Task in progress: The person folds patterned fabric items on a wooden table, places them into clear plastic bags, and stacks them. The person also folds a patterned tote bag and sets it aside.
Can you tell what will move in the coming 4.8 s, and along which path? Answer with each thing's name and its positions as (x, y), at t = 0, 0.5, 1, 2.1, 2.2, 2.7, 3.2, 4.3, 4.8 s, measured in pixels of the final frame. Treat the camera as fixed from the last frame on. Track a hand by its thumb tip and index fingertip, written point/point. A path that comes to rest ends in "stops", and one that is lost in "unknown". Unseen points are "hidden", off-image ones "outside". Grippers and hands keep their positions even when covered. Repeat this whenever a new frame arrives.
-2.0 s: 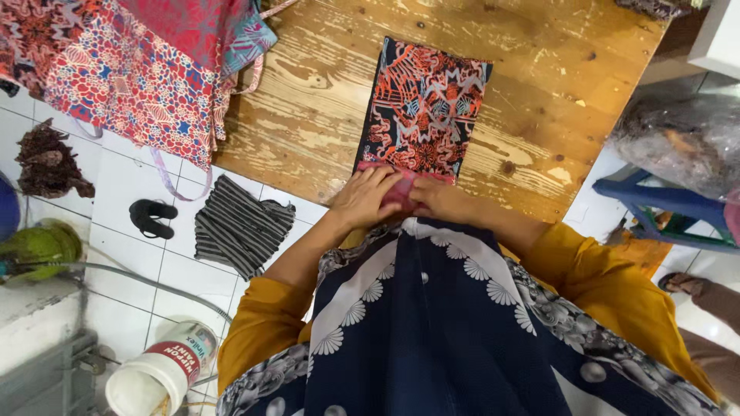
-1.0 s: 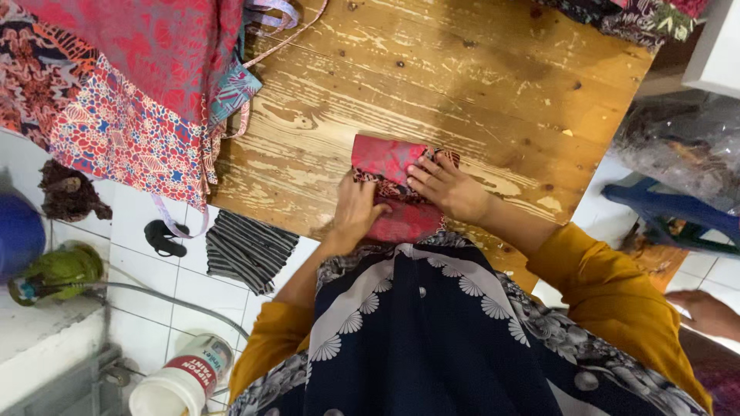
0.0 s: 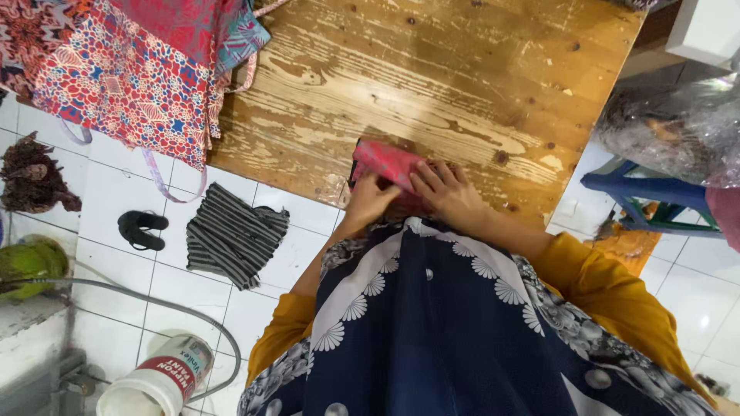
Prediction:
folded pink batik bag with orange-black end: (393, 171) (390, 179) (393, 181) (408, 159) (404, 166) (419, 165) (469, 123) (595, 20) outside
left hand: (394, 185)/(391, 169) (361, 177)/(355, 170) (363, 191)/(340, 166) (379, 166)/(372, 133) (381, 172)/(375, 144) (389, 167)/(390, 155) (448, 93)/(455, 78) outside outside
right hand: (422, 197)/(412, 173) (425, 218)/(410, 197) (425, 202)/(421, 193) (435, 151)/(423, 121) (431, 147)/(423, 127) (439, 173)/(422, 140) (484, 122)/(478, 109) (622, 4)/outside outside

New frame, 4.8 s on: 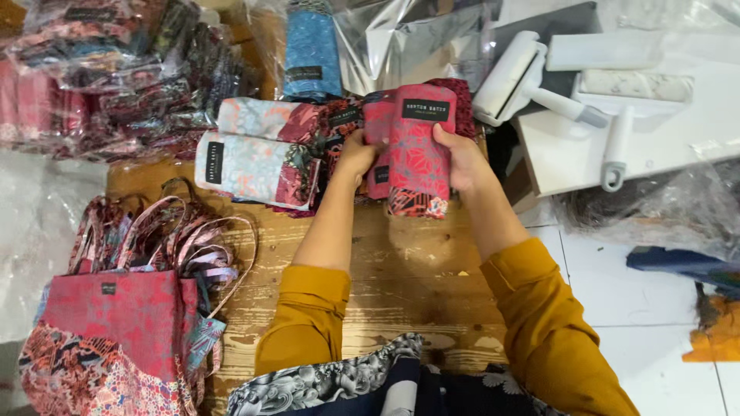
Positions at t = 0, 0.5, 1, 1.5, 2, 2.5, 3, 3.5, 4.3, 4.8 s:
folded pink batik bag with orange-black end: (421, 150) (438, 233) (447, 313) (499, 316) (550, 318) (459, 280) (429, 282) (421, 283) (428, 284) (407, 264)
folded pink batik bag with dark red end: (380, 141) (369, 233) (369, 345) (350, 353) (429, 277) (405, 279) (390, 287) hidden hidden hidden
left hand: (388, 141)/(383, 134) (369, 227)/(377, 204) (371, 332)/(381, 300) (347, 340)/(343, 313) (415, 281)/(425, 278) (412, 310)/(417, 301) (416, 308)/(387, 274) (391, 260)/(385, 242) (421, 316)/(388, 277) (401, 274)/(401, 265)
right hand: (436, 127)/(416, 127) (446, 215)/(424, 200) (442, 310)/(415, 297) (497, 334)/(482, 315) (565, 323)/(549, 302) (457, 271)/(447, 264) (418, 285)/(429, 255) (412, 286)/(411, 261) (420, 285)/(427, 268) (389, 274)/(383, 242)

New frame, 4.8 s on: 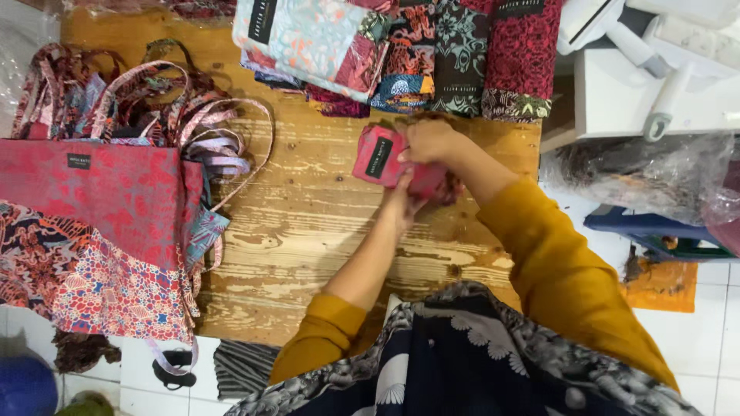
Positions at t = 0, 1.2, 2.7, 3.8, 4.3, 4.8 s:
folded pink batik bag with orange-black end: (405, 165) (439, 111) stops
pink patchwork batik tote bag: (87, 235) (83, 229) (170, 202) (259, 226) (379, 267) (378, 263)
left hand: (408, 168)/(406, 162) (170, 272)/(141, 267) (91, 247)/(99, 244) (74, 360)/(52, 352) (278, 331)/(268, 303) (255, 220)/(257, 221)
right hand: (401, 163)/(397, 128) (322, 197)/(320, 182) (190, 167)/(191, 156) (446, 217)/(441, 211) (489, 235)/(491, 232) (463, 187)/(465, 187)

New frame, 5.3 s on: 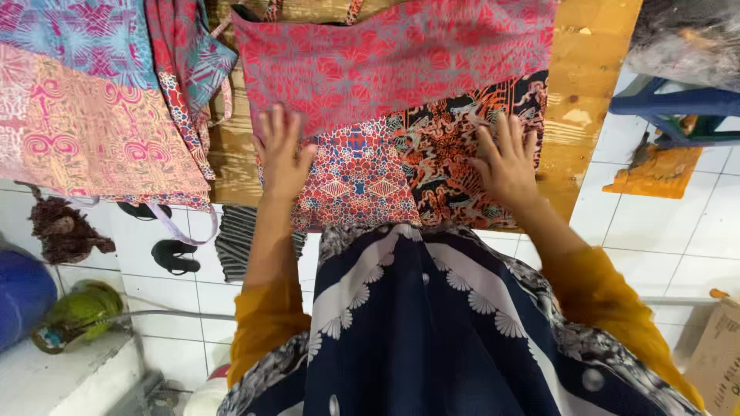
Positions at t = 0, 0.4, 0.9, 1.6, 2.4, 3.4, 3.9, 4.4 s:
pink patchwork batik tote bag: (399, 121) (397, 119) (400, 133) (423, 124) (406, 155) (394, 107) (390, 62) (396, 79)
left hand: (310, 146)/(293, 114) (286, 200)/(274, 197) (260, 97)/(239, 79) outside (363, 123)/(355, 86) (312, 112)/(319, 103) (283, 138)/(282, 98) (275, 95)/(282, 93)
right hand: (472, 165)/(480, 129) (481, 230)/(469, 195) (519, 54)/(527, 28) outside (447, 151)/(449, 117) (512, 124)/(505, 116) outside (496, 18)/(489, 3)

